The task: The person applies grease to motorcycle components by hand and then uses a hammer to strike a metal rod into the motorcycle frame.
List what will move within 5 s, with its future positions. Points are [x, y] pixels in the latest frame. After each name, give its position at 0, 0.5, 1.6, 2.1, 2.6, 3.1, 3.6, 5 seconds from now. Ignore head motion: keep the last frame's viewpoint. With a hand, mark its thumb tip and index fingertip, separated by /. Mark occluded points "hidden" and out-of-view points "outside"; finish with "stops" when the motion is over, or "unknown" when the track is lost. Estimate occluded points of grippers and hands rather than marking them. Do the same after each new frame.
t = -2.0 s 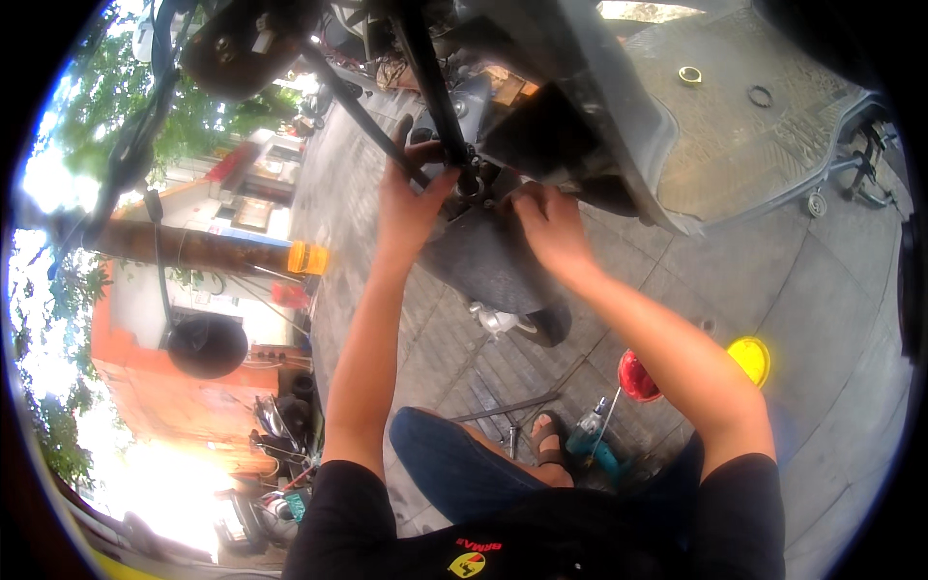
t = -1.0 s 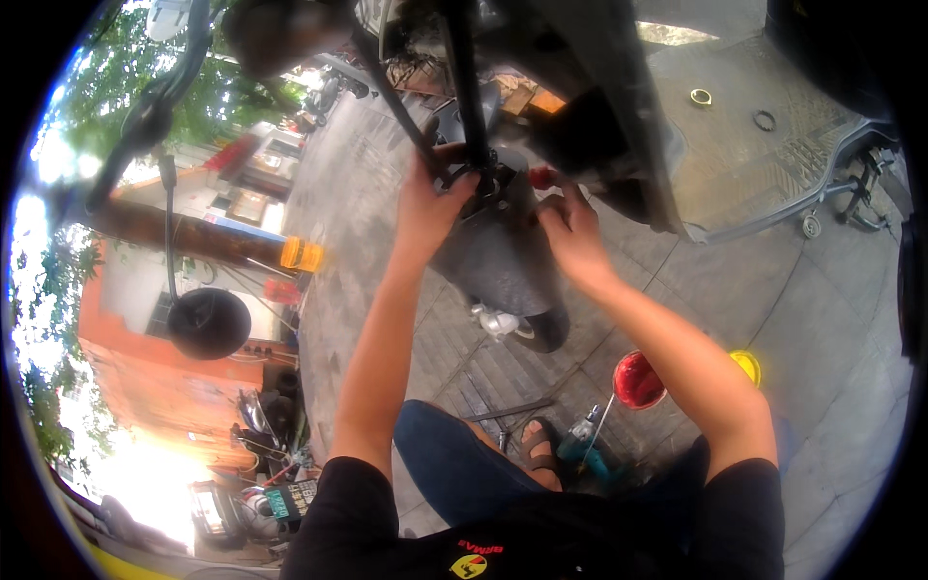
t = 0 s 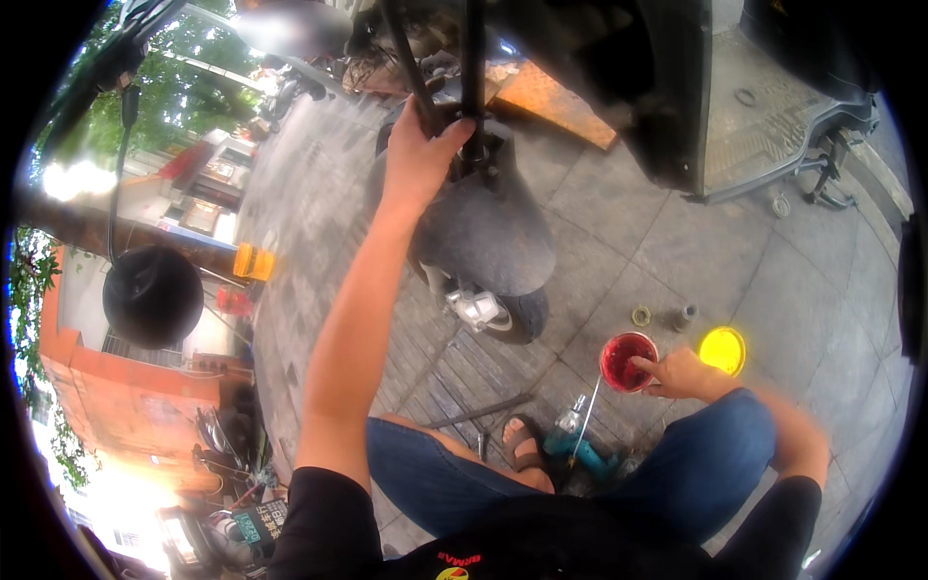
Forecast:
tub of red grease: [628, 362] [628, 362] [628, 362] [628, 362] [628, 362] [628, 362] [628, 362] [622, 329]
scooter front fork with fender and wheel: [481, 232] [466, 229] [477, 236] [474, 227] [487, 226] [490, 224] [465, 207] [454, 231]
left hand: [466, 122]/[449, 103] [473, 120]/[449, 92] [489, 107]/[454, 74] [470, 91]/[449, 65] [462, 114]/[434, 83] [455, 121]/[423, 89] [409, 107]/[384, 81] [604, 327]/[605, 324]
right hand: [648, 393]/[637, 359] [651, 398]/[642, 367] [676, 394]/[672, 371] [673, 367]/[660, 379] [681, 362]/[660, 379] [653, 406]/[651, 376] [651, 373]/[651, 337] [678, 334]/[653, 315]

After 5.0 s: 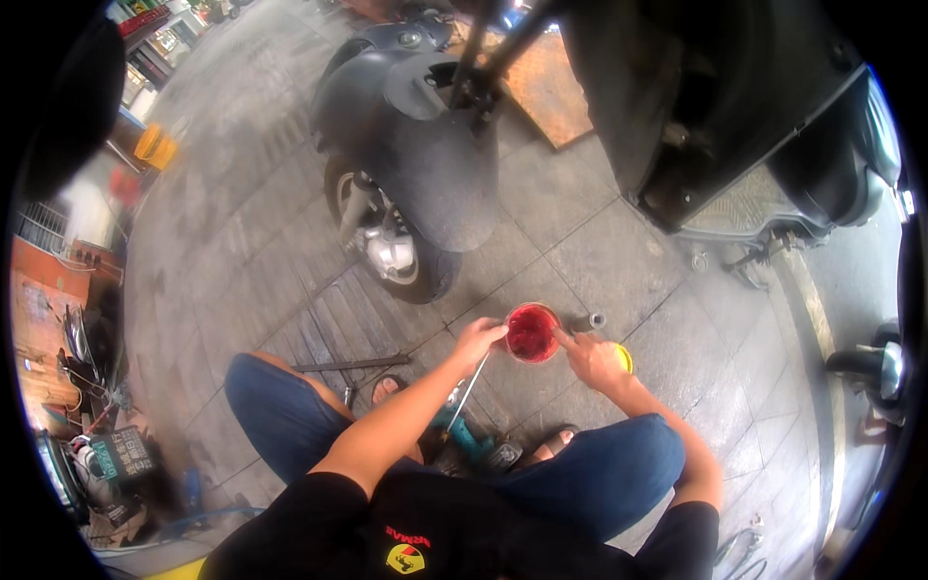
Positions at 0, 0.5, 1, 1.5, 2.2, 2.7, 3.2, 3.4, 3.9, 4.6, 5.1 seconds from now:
tub of red grease: [531, 333] [535, 320] [529, 297] [536, 299] [519, 297] stops
left hand: [506, 325]/[504, 322] [502, 317]/[515, 326] [508, 299]/[512, 295] [513, 295]/[515, 290] [481, 300]/[491, 305] [452, 299]/[469, 309] [467, 297]/[483, 306] [468, 296]/[484, 304] [457, 293]/[471, 303] [411, 341]/[418, 312] [246, 291]/[253, 286]
right hand: [578, 354]/[560, 329] [578, 332]/[560, 308] [570, 323]/[555, 308] [554, 346]/[551, 339] [546, 337]/[539, 316] [528, 355]/[522, 326] [544, 352]/[535, 321] [543, 357]/[535, 324] [523, 351]/[530, 329] [560, 324]/[532, 327] [570, 350]/[565, 345]

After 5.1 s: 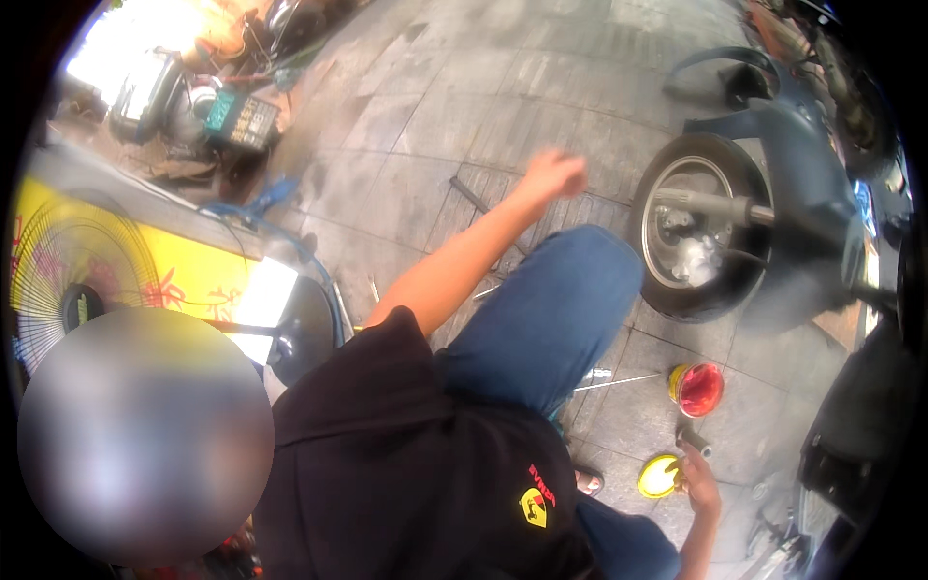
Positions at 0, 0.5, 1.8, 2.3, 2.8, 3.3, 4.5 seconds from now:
left hand: [586, 164]/[587, 163] [485, 233]/[492, 219] [540, 244]/[545, 241] [681, 180]/[687, 172] [693, 233]/[708, 187] [694, 220]/[707, 191] [692, 208]/[700, 192]
right hand: [688, 457]/[682, 445] [703, 447]/[707, 432] [663, 438]/[693, 410] [668, 432]/[694, 409] [733, 421]/[760, 395] unknown

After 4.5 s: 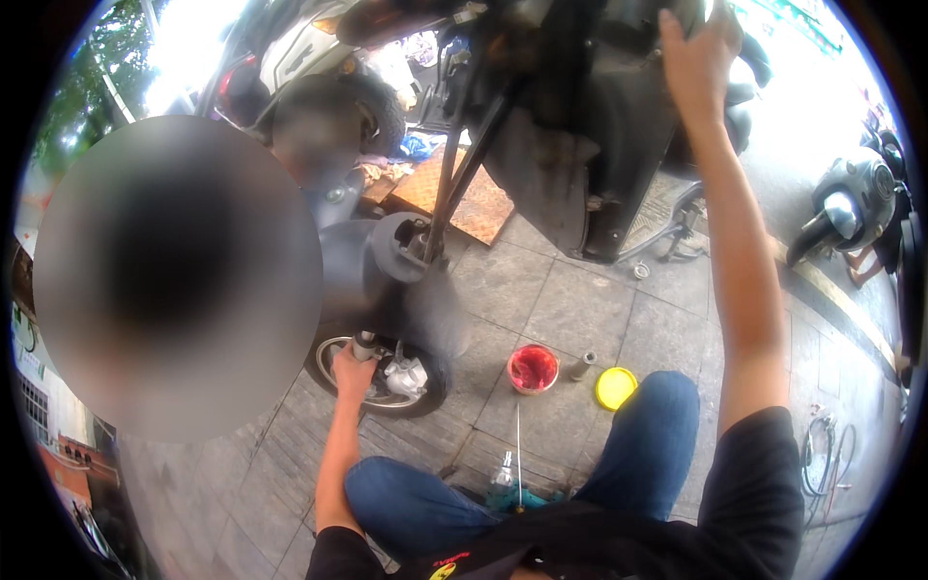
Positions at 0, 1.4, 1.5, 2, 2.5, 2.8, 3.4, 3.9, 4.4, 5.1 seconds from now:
scooter front fork with fender and wheel: [392, 297] [375, 307] [373, 307] [374, 297] [377, 290] [355, 300] [406, 333] [401, 331] [411, 317] [407, 321]
left hand: [376, 356]/[366, 341] [357, 350]/[349, 341] [355, 356]/[346, 346] [333, 335]/[332, 320] [342, 318]/[334, 298] [311, 317]/[303, 297] [347, 309]/[350, 297] [338, 317]/[340, 310] [345, 318]/[341, 309] [350, 322]/[340, 306]
right hand: [673, 14]/outside [501, 115]/[505, 110] [496, 105]/[491, 102] [485, 116]/[480, 115] [489, 128]/[484, 126] [476, 138]/[476, 134] [557, 202]/[552, 198] [514, 178]/[506, 174] [530, 157]/[529, 161] [492, 222]/[500, 221]

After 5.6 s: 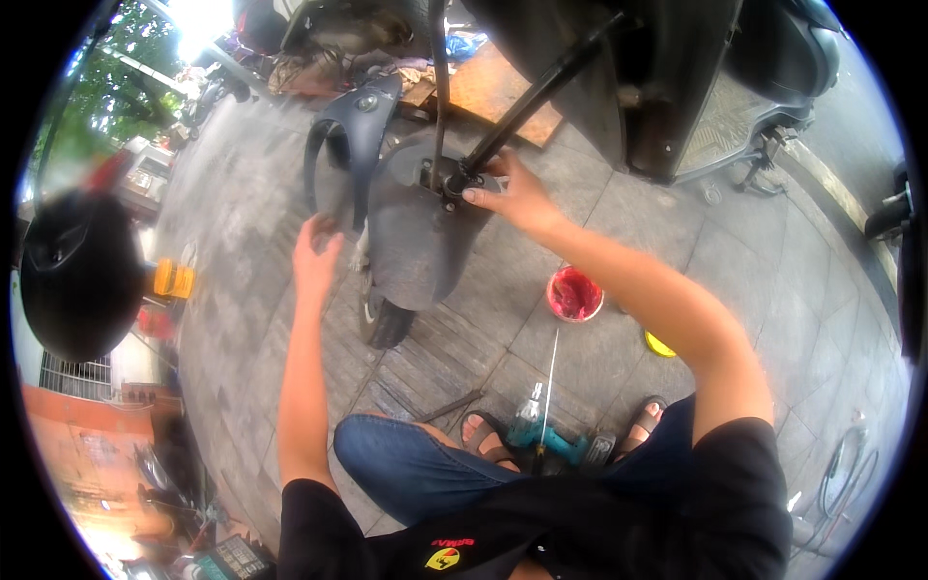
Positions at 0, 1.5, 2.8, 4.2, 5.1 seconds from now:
scooter front fork with fender and wheel: [420, 232] [440, 235] [419, 196] [433, 205] [427, 183]
caged ball bearing ring: hidden hidden hidden [401, 170] [390, 211]
left hand: [340, 239]/[324, 215] [473, 185]/[466, 142] [560, 66]/[538, 4] [363, 183]/[400, 183] [352, 223]/[389, 225]
right hand: [470, 195]/[492, 150] [531, 161]/[533, 164] [498, 121]/[491, 128] [505, 127]/[508, 130] [507, 140]/[526, 113]

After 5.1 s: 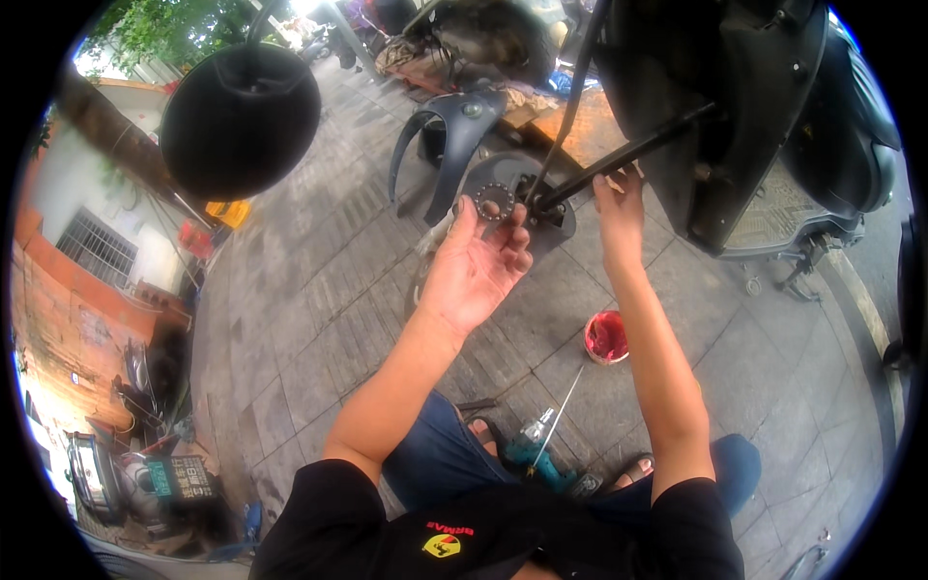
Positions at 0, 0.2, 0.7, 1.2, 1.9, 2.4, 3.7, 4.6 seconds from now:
scooter front fork with fender and wheel: [515, 196] [514, 194] [507, 200] [495, 238] stops
caged ball bearing ring: [493, 203] [497, 204] [505, 208] [554, 279] [542, 365] hidden [581, 319] hidden
left hand: [461, 200]/[490, 214] [466, 203]/[494, 216] [475, 205]/[502, 218] [544, 271]/[552, 278] [545, 355]/[544, 363] [558, 342]/[575, 349] [572, 302]/[582, 271] [715, 542]/[725, 348]
right hand: [598, 180]/[618, 163] [597, 180]/[620, 162] [601, 179]/[620, 162] [615, 184]/[637, 167] [623, 202]/[633, 188] [555, 279]/[568, 254] [657, 398]/[660, 374] [647, 414]/[658, 386]

